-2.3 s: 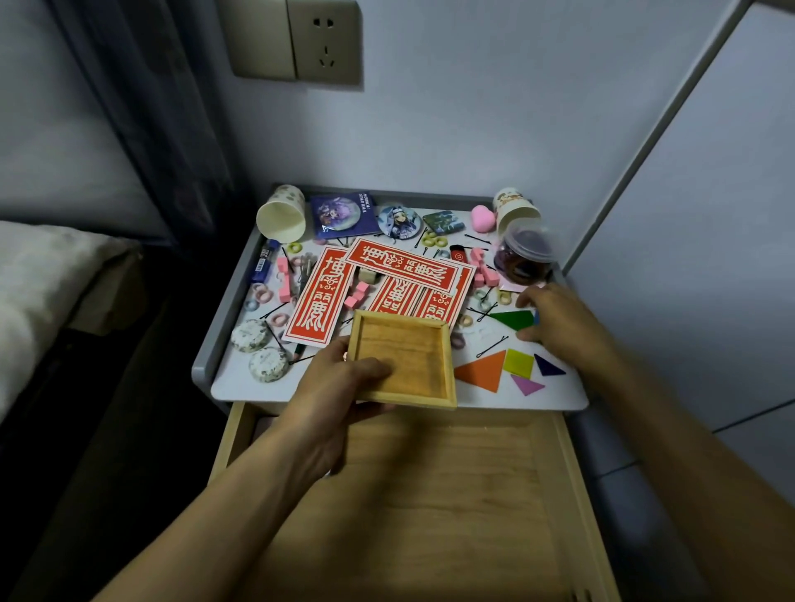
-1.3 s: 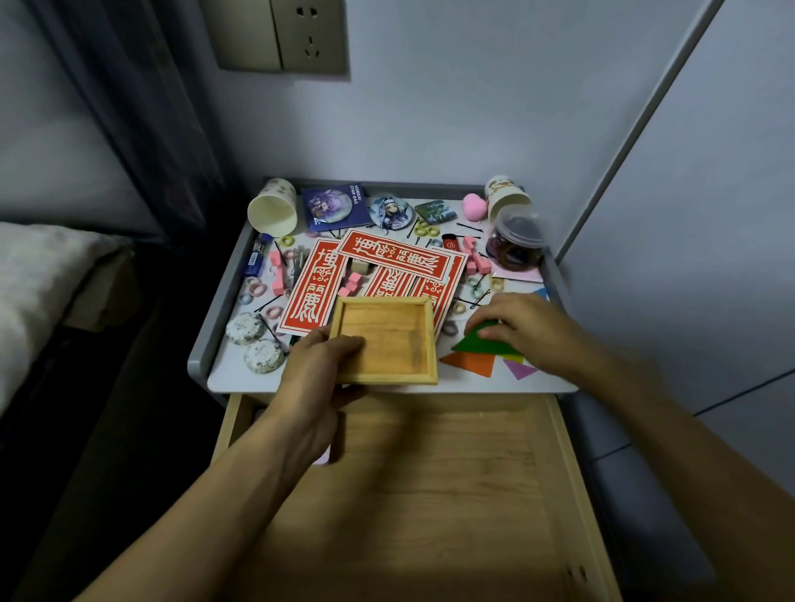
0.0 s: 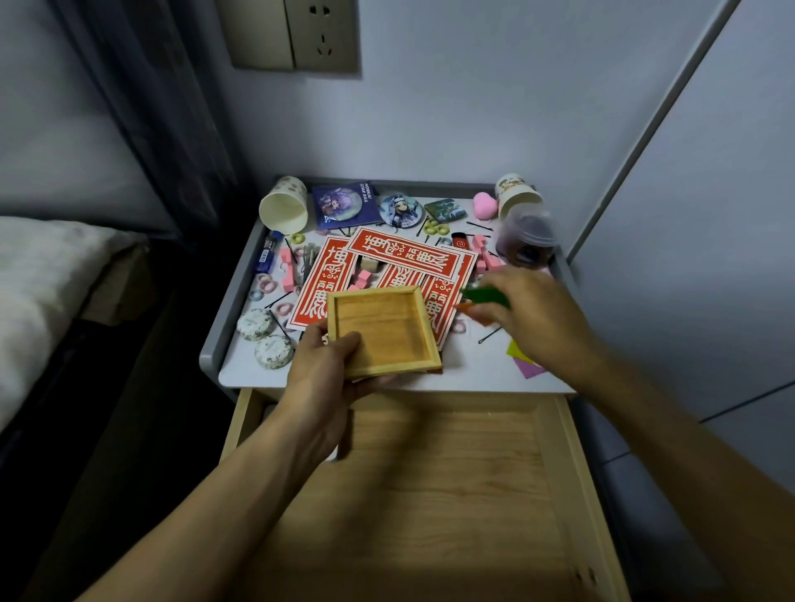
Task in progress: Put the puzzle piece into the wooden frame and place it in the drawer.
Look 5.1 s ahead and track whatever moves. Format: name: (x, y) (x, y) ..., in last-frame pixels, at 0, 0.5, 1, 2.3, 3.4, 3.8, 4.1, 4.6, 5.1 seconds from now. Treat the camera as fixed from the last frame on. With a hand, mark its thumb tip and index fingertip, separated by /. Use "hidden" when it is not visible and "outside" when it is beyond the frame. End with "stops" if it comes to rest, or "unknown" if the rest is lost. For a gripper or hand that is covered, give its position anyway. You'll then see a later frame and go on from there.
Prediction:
square wooden puzzle frame: (383, 331) (384, 329) (375, 323) (406, 352) (413, 341) (408, 334) (406, 341) (400, 332) (406, 334)
large green triangle piece: (487, 297) (401, 368) (460, 304) (433, 348) (436, 358) (428, 353) (423, 361) stops
large orange triangle piece: (472, 310) (379, 357) (392, 340) (417, 379) (399, 360) (393, 356) (386, 360) (370, 334) (376, 335)
left hand: (360, 332)/(359, 319) (380, 331)/(384, 317) (368, 336)/(363, 317) (408, 360)/(406, 343) (389, 347)/(385, 330) (379, 342)/(373, 326) (373, 338)/(360, 316) (398, 352)/(382, 323) (407, 357)/(394, 327)
right hand: (464, 304)/(467, 283) (404, 374)/(383, 342) (437, 299)/(424, 279) (407, 370)/(405, 341) (425, 332)/(427, 310) (433, 323)/(435, 301) (428, 334)/(426, 321) stops

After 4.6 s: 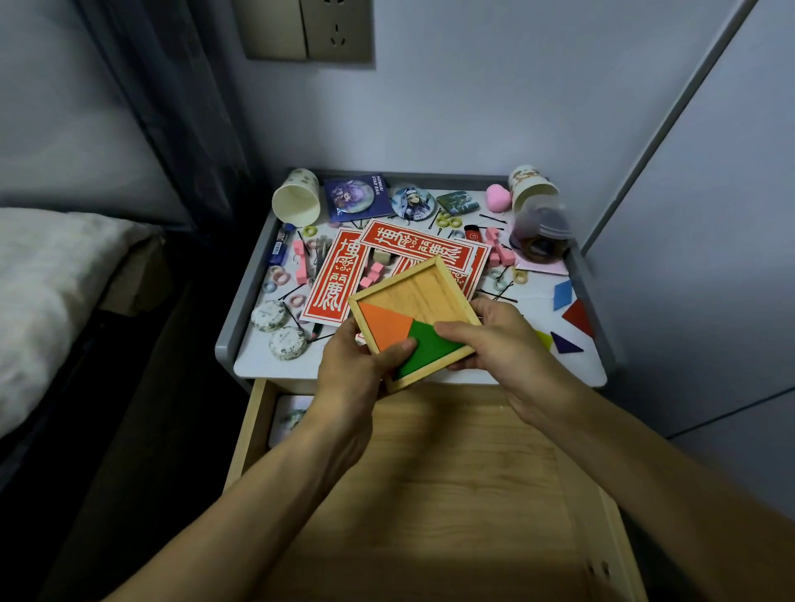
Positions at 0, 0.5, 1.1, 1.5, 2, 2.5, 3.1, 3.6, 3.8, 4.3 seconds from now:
square wooden puzzle frame: (415, 324) (420, 325) (417, 326) (415, 328) (410, 327) (418, 332) (418, 332) (418, 333) (423, 336) (432, 340)
large green triangle piece: (427, 348) (433, 349) (427, 349) (426, 350) (424, 346) (430, 349) (430, 349) (432, 351) (437, 356) (443, 361)
large orange triangle piece: (385, 325) (391, 326) (385, 328) (384, 329) (378, 328) (384, 330) (384, 330) (385, 330) (391, 332) (399, 335)
yellow square piece: (544, 339) (544, 339) (544, 339) (544, 339) (544, 339) (544, 339) (535, 340) (540, 327) (502, 300) (451, 328)
small dark purple triangle piece: (564, 345) (564, 345) (564, 345) (564, 345) (562, 341) (561, 338) (542, 334) (548, 310) (519, 281) (484, 290)
left hand: (412, 343)/(397, 315) (421, 349)/(408, 319) (406, 336)/(405, 320) (415, 343)/(404, 323) (407, 342)/(394, 322) (412, 343)/(404, 319) (410, 343)/(404, 320) (411, 347)/(407, 323) (420, 353)/(411, 321) (425, 358)/(418, 319)
right hand: (436, 321)/(438, 310) (442, 322)/(440, 308) (439, 323)/(436, 310) (437, 325)/(435, 312) (506, 298)/(508, 307) (559, 341)/(567, 335) (520, 347)/(543, 328) (523, 318)/(538, 304) (483, 300)/(493, 284) (463, 300)/(456, 283)

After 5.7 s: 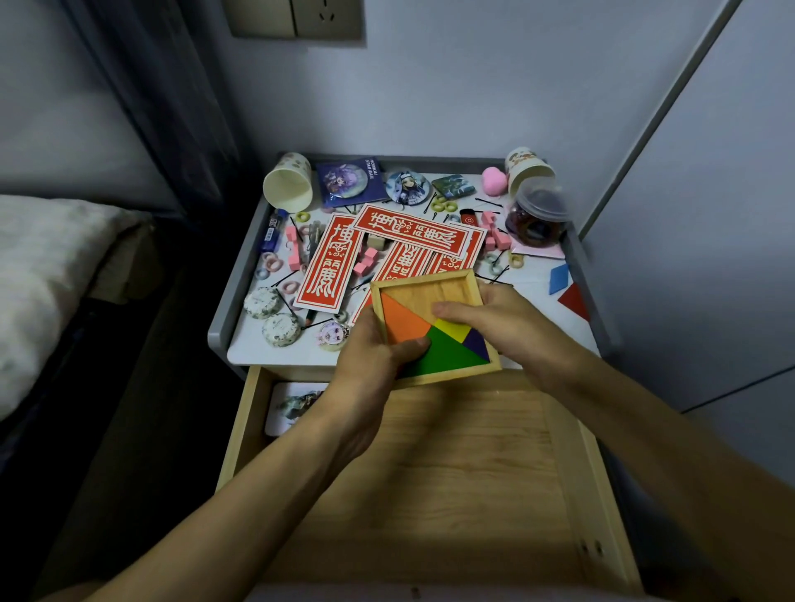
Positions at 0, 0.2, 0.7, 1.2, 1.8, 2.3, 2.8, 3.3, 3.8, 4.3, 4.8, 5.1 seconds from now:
square wooden puzzle frame: (435, 328) (435, 327) (416, 332) (418, 330) (419, 330) (422, 334) (428, 338) (439, 357) (445, 355) stops
large green triangle piece: (441, 355) (442, 355) (421, 359) (423, 357) (424, 358) (427, 363) (432, 366) (437, 382) (442, 382) stops
large orange triangle piece: (401, 321) (400, 322) (379, 320) (380, 319) (382, 319) (383, 322) (390, 325) (405, 332) stops
yellow square piece: (452, 329) (451, 328) (436, 327) (438, 323) (440, 324) (443, 329) (449, 333) (460, 353) (467, 355) stops
small dark purple triangle piece: (477, 344) (477, 343) (455, 347) (457, 344) (458, 343) (463, 349) (467, 353) (477, 378) (483, 381) (485, 381) (485, 376) (486, 374)
small pink triangle piece: (539, 345) (539, 345) (539, 345) (539, 345) (539, 345) (536, 343) (502, 327) (460, 308) (444, 336) stops
blue parallelogram piece: (559, 279) (559, 279) (559, 279) (549, 282) (532, 299) (543, 331) (528, 330) (475, 287) (454, 298) (453, 297) (438, 317) (430, 316)
left hand: (426, 342)/(413, 301) (423, 344)/(416, 305) (416, 327)/(398, 310) (416, 325)/(400, 310) (419, 328)/(401, 314) (421, 331)/(404, 314) (427, 336)/(414, 318) (427, 342)/(423, 326) (432, 342)/(425, 322) (433, 344)/(429, 325) (430, 341)/(430, 319) (432, 341)/(431, 318)
right hand: (435, 300)/(432, 302) (435, 305)/(429, 299) (482, 272)/(477, 293) (531, 312)/(537, 305) (526, 309)/(540, 293) (530, 339)/(540, 326) (516, 342)/(533, 323) (453, 304)/(457, 287) (447, 305)/(442, 292) (458, 295)/(438, 276) (456, 287)/(461, 276) (447, 308)/(449, 297)

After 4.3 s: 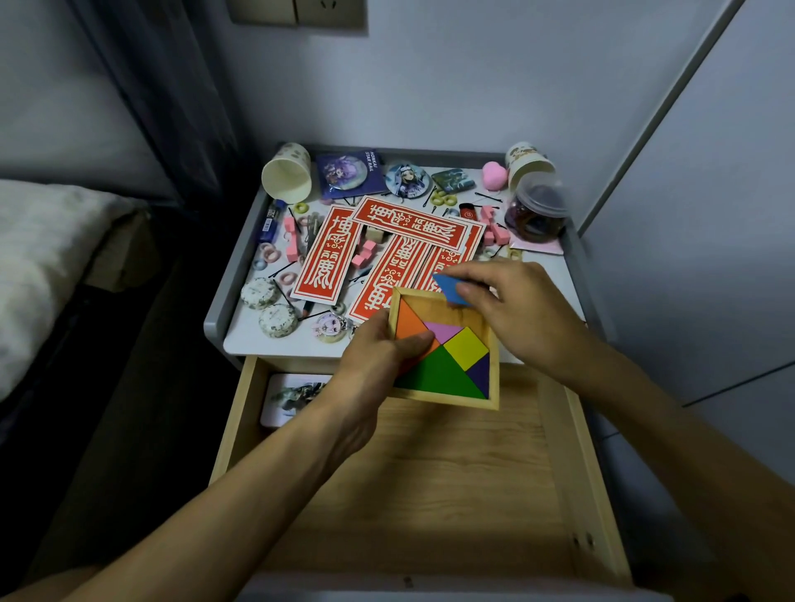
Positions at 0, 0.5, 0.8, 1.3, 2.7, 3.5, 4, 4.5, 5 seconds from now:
square wooden puzzle frame: (443, 348) (443, 344) (442, 344) (420, 348) (422, 356) (423, 348) (417, 345) (396, 360) (351, 427)
large green triangle piece: (441, 375) (439, 372) (440, 373) (419, 376) (421, 385) (425, 380) (420, 375) (398, 387) (345, 458)
large orange triangle piece: (409, 324) (408, 321) (408, 322) (394, 353) (388, 333) (388, 332) (383, 332) (363, 350) (319, 418)
yellow square piece: (466, 348) (465, 344) (466, 343) (443, 346) (445, 356) (448, 346) (441, 341) (417, 357) (378, 428)
small dark purple triangle piece: (481, 375) (481, 369) (482, 368) (460, 370) (461, 380) (464, 367) (457, 364) (436, 386) (393, 458)
small pink triangle piece: (443, 331) (443, 328) (441, 328) (420, 333) (420, 335) (419, 332) (413, 329) (397, 342) (359, 406)
blue parallelogram piece: (451, 289) (436, 309) (428, 307) (407, 313) (409, 319) (406, 314) (400, 310) (384, 324) (348, 388)
red triangle piece: (569, 301) (569, 301) (569, 301) (569, 301) (451, 327) (445, 310) (438, 308) (425, 334) (389, 411)
left hand: (429, 337)/(426, 318) (427, 333)/(427, 312) (429, 334)/(428, 311) (403, 311)/(408, 310) (429, 342)/(416, 317) (436, 351)/(410, 316) (426, 347)/(405, 312) (378, 391)/(379, 346) (311, 407)/(299, 397)
right hand: (456, 288)/(436, 269) (454, 280)/(459, 269) (445, 301)/(447, 290) (527, 311)/(529, 289) (442, 320)/(434, 308) (442, 309)/(445, 290) (442, 309)/(437, 299) (427, 361)/(419, 347) (385, 425)/(380, 435)

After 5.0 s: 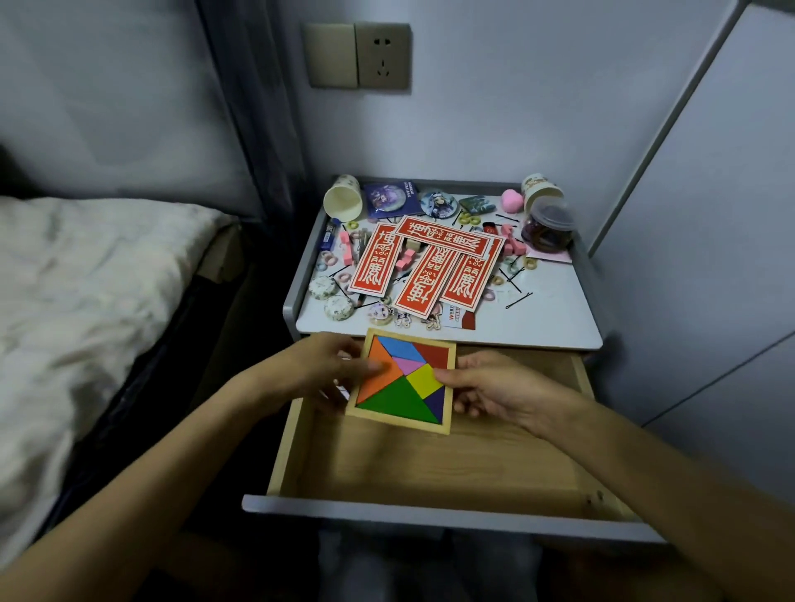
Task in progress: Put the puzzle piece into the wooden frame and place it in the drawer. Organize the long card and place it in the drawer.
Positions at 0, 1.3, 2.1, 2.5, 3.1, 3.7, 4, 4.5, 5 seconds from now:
square wooden puzzle frame: (402, 380) (346, 444) stops
large green triangle piece: (399, 401) (342, 461) stops
large orange triangle piece: (378, 372) (326, 438) stops
yellow square piece: (424, 381) (360, 442) stops
small dark purple triangle piece: (436, 402) (369, 461) stops
small pink triangle piece: (407, 366) (348, 431) stops
blue parallelogram piece: (400, 350) (345, 418) stops
red triangle piece: (436, 356) (369, 421) stops
long red card with white characters: (376, 259) (376, 259) (376, 259) (376, 259) (388, 246) (376, 247) (383, 275) (353, 261) (361, 270)
long red card with white characters: (443, 236) (443, 236) (443, 236) (443, 236) (436, 230) (435, 203) (458, 264) (409, 283) (407, 284)
left hand: (374, 360)/(361, 358) (305, 376)/(303, 363) (307, 374)/(298, 367) (370, 308)/(357, 295) (398, 272)/(368, 240) (378, 255)/(380, 254) (391, 281)/(395, 280) (362, 266)/(362, 265) (372, 280)/(376, 277)
right hand: (429, 379)/(424, 388) (365, 457)/(372, 410) (365, 455)/(357, 408) (420, 325)/(417, 321) (443, 254)/(457, 221) (431, 236)/(457, 193) (439, 304)/(467, 262) (424, 292)/(416, 279) (437, 284)/(423, 281)

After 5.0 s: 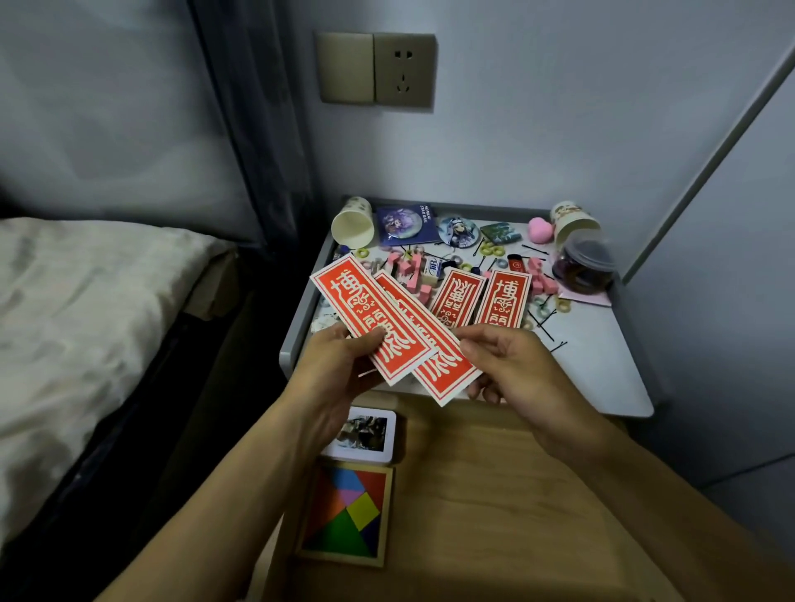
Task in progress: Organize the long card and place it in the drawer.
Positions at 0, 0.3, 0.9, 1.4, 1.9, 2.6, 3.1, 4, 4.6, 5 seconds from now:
long red card with white characters: (371, 319) (411, 331) (356, 298) (349, 296) (351, 298) (418, 320) (383, 309) (386, 357) (397, 327) (416, 337)
long red card with white characters: (426, 341) (407, 337) (349, 303) (341, 302) (345, 303) (412, 326) (376, 315) (381, 354) (397, 331) (420, 339)
long red card with white characters: (455, 304) (455, 304) (455, 304) (455, 304) (455, 304) (445, 413) (434, 340) (439, 380) (424, 286) (433, 341)
long red card with white characters: (503, 305) (503, 305) (494, 315) (507, 294) (459, 311) (477, 338) (518, 305) (499, 362) (512, 344) (492, 349)
left hand: (384, 333)/(388, 328) (418, 350)/(427, 349) (355, 298)/(362, 295) (347, 296)/(353, 292) (349, 296)/(354, 294) (415, 326)/(423, 329) (383, 312)/(391, 315) (395, 361)/(400, 364) (398, 334)/(402, 328) (415, 345)/(428, 340)
right hand: (463, 342)/(445, 336) (449, 341)/(442, 325) (455, 325)/(504, 282) (498, 293)/(529, 258) (446, 310)/(457, 302) (463, 331)/(464, 311) (526, 313)/(510, 304) (494, 354)/(483, 346) (516, 317)/(495, 317) (499, 335)/(491, 330)

